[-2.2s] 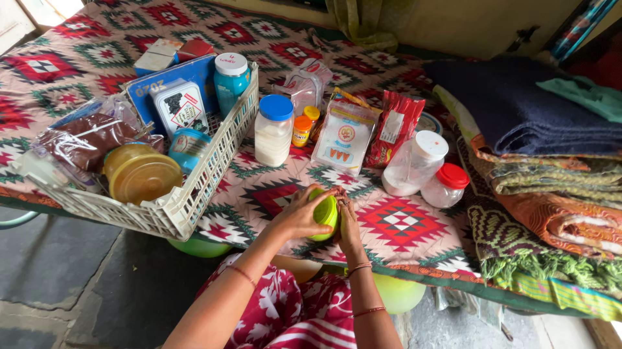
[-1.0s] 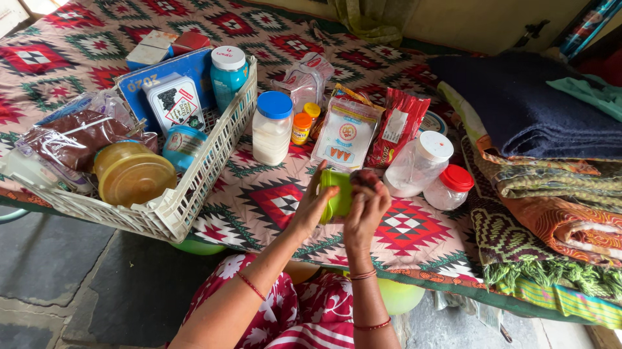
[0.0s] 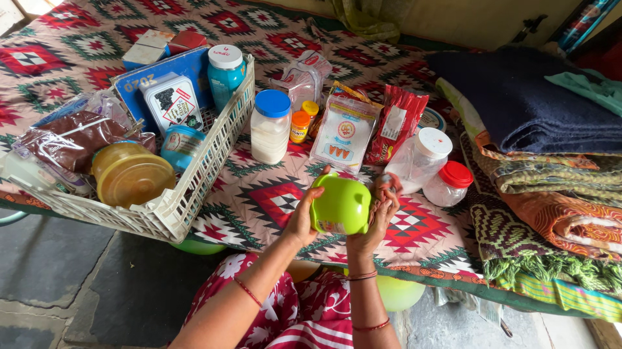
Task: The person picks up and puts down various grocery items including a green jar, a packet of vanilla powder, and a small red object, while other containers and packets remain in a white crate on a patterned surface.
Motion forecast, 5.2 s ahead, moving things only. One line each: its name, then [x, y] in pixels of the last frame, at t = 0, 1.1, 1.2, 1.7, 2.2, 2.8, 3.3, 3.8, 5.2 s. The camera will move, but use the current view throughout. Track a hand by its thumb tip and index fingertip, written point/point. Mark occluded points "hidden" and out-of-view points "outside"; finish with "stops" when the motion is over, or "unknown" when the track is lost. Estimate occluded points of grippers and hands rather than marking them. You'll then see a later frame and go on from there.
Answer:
small lime-green lidded container: [341, 205] [330, 188] [329, 188] [329, 199] [337, 194] [323, 186] stops
dark red wiping cloth: [385, 186] [351, 213] [348, 210] [343, 224] [344, 213] [337, 189] [347, 200] [345, 206] [320, 217]
left hand: [320, 189]/[329, 168] [330, 196]/[309, 160] [329, 194]/[307, 160] [317, 196]/[310, 175] [335, 209]/[331, 178] [324, 187]/[316, 166] [322, 183]/[323, 167] [323, 187]/[325, 170] [315, 182]/[312, 166]
right hand: [391, 202]/[386, 192] [358, 195]/[361, 186] [357, 195]/[362, 185] [358, 209]/[357, 199] [339, 216]/[346, 203] [331, 197]/[339, 186] [345, 195]/[349, 188] [338, 190]/[338, 192] [328, 211]/[336, 196]

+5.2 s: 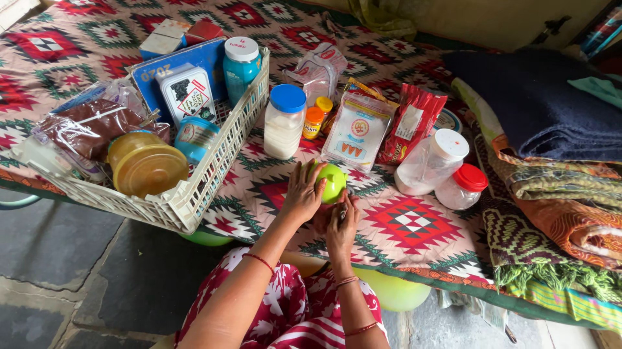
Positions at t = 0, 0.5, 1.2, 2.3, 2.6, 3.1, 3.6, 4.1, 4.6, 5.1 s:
small lime-green lidded container: [330, 183] [333, 195] [340, 192] [336, 186] [333, 191] [333, 193] [331, 196] [325, 199] [340, 199] [339, 189]
dark red wiping cloth: [329, 215] [345, 172] [342, 192] [347, 189] [338, 183] [344, 169] [345, 172] [347, 176] [355, 177] [353, 175]
left hand: [326, 180]/[323, 163] [341, 207]/[335, 172] [333, 204]/[331, 169] [336, 206]/[337, 167] [329, 209]/[334, 163] [332, 213]/[333, 164] [334, 214]/[334, 164] [333, 211]/[328, 177] [334, 217]/[349, 187] [342, 198]/[339, 174]
right hand: [338, 210]/[346, 195] [337, 182]/[347, 165] [339, 205]/[343, 186] [342, 192]/[347, 180] [340, 194]/[341, 182] [343, 174]/[344, 170] [340, 175]/[345, 170] [339, 184]/[339, 182] [362, 176]/[357, 169] [356, 179]/[354, 171]

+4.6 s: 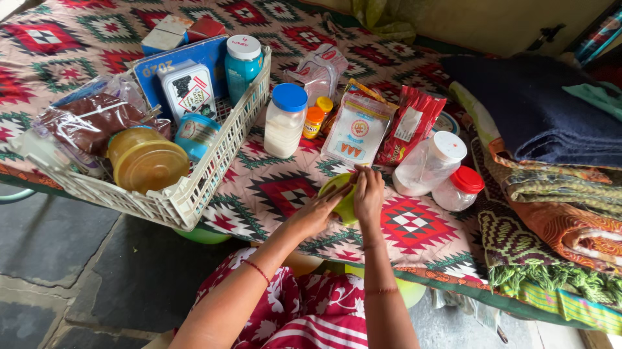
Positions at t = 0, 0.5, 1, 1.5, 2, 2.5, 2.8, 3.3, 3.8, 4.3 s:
small lime-green lidded container: [341, 198] [340, 187] [337, 179] [339, 186] [335, 190] [345, 200] [336, 196] [345, 203] [354, 198] [346, 208]
dark red wiping cloth: [357, 175] [355, 174] [345, 180] [346, 181] [349, 186] [381, 221] [351, 175] [358, 195] [352, 196] [355, 182]
left hand: [335, 215]/[350, 185] [343, 196]/[340, 173] [336, 178]/[333, 160] [331, 176]/[328, 163] [332, 184]/[327, 175] [334, 218]/[340, 205] [345, 226]/[327, 167] [354, 234]/[340, 169] [354, 233]/[345, 169] [354, 234]/[346, 171]
right hand: [364, 175]/[359, 168] [358, 178]/[356, 169] [345, 189]/[353, 175] [350, 163]/[348, 168] [349, 192]/[352, 180] [397, 203]/[393, 196] [346, 176]/[355, 160] [354, 203]/[357, 192] [346, 213]/[345, 205] [349, 192]/[353, 184]

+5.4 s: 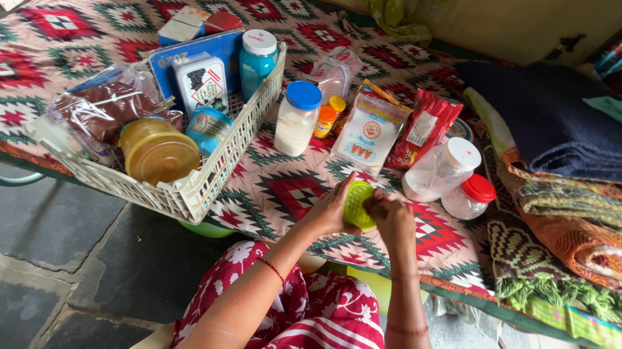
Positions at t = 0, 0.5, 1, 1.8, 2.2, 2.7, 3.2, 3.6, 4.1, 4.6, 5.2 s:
small lime-green lidded container: [359, 206] [357, 201] [363, 215] [359, 215] [364, 211] [366, 206] [362, 208] [288, 160] [277, 157] [274, 163] [274, 163]
dark red wiping cloth: [373, 203] [351, 198] [376, 196] [373, 201] [380, 219] [364, 206] [372, 221] [366, 226] [351, 224] stops
round amber lidded container: [158, 151] [158, 151] [158, 151] [158, 151] [158, 151] [158, 151] [158, 151] [158, 151] [158, 151] [136, 153] [182, 129]
left hand: [359, 237]/[351, 169] [353, 235]/[340, 169] [360, 245]/[363, 187] [359, 243]/[362, 186] [360, 242]/[360, 184] [360, 239]/[361, 183] [360, 235]/[350, 179] [301, 179]/[263, 141] [307, 180]/[284, 144] [208, 134]/[189, 114] [157, 112]/[134, 111]
right hand: [376, 211]/[379, 205] [351, 215]/[351, 207] [378, 198]/[380, 190] [372, 199]/[376, 192] [379, 218]/[384, 217] [363, 213]/[363, 204] [374, 223]/[373, 214] [367, 224]/[365, 214] [353, 219]/[351, 209] stops

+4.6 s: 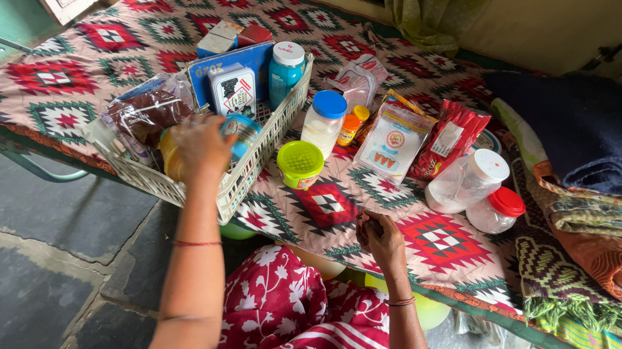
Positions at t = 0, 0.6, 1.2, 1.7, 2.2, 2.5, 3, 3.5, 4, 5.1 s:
dark red wiping cloth: [366, 229] [370, 230] [366, 230] [366, 230] [360, 229] [355, 227] [362, 237] [364, 240] [431, 243] [361, 214]
round amber lidded container: [173, 153] [214, 131] [211, 147] [202, 157] stops
brown vanilla powder packet: [149, 112] [149, 112] [149, 112] [156, 114] [156, 119] [166, 121] [169, 121] [205, 79] [372, 186] [365, 190]
left hand: [237, 137]/[221, 119] [192, 116]/[172, 115] [181, 132]/[179, 138] [134, 117]/[99, 106] [149, 129]/[115, 124] [156, 133]/[123, 128] [141, 95]/[132, 100] [178, 0]/[173, 16] [349, 147]/[345, 157] [345, 182]/[341, 160]
right hand: [367, 223]/[365, 211] [370, 223]/[369, 213] [366, 224]/[365, 213] [366, 223]/[366, 211] [360, 222]/[360, 211] [355, 221]/[354, 210] [364, 232]/[365, 221] [366, 234]/[366, 222] [439, 239]/[444, 228] [355, 231]/[353, 211]

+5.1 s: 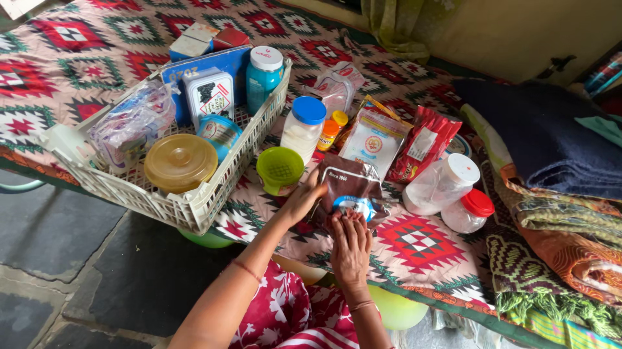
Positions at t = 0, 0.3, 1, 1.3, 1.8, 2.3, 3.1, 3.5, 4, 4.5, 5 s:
dark red wiping cloth: [346, 217] [351, 171] [342, 167] [331, 207] [354, 171] [357, 177] [362, 201] [385, 210] [347, 217] [374, 226] [336, 186]
left hand: [329, 187]/[325, 165] [340, 150]/[345, 153] [340, 148]/[345, 146] [338, 150]/[343, 148] [339, 152]/[344, 148] [337, 151]/[342, 146] [327, 149]/[333, 142] [325, 149]/[331, 142] [326, 151]/[329, 142] [336, 153]/[340, 144] [337, 152]/[343, 142]
right hand: [340, 235]/[338, 215] [351, 187]/[347, 166] [325, 186]/[325, 169] [325, 223]/[323, 203] [355, 187]/[360, 165] [358, 191]/[365, 174] [362, 214]/[365, 194] [379, 225]/[391, 207] [335, 231]/[351, 213] [367, 238]/[382, 216] [321, 201]/[321, 180]

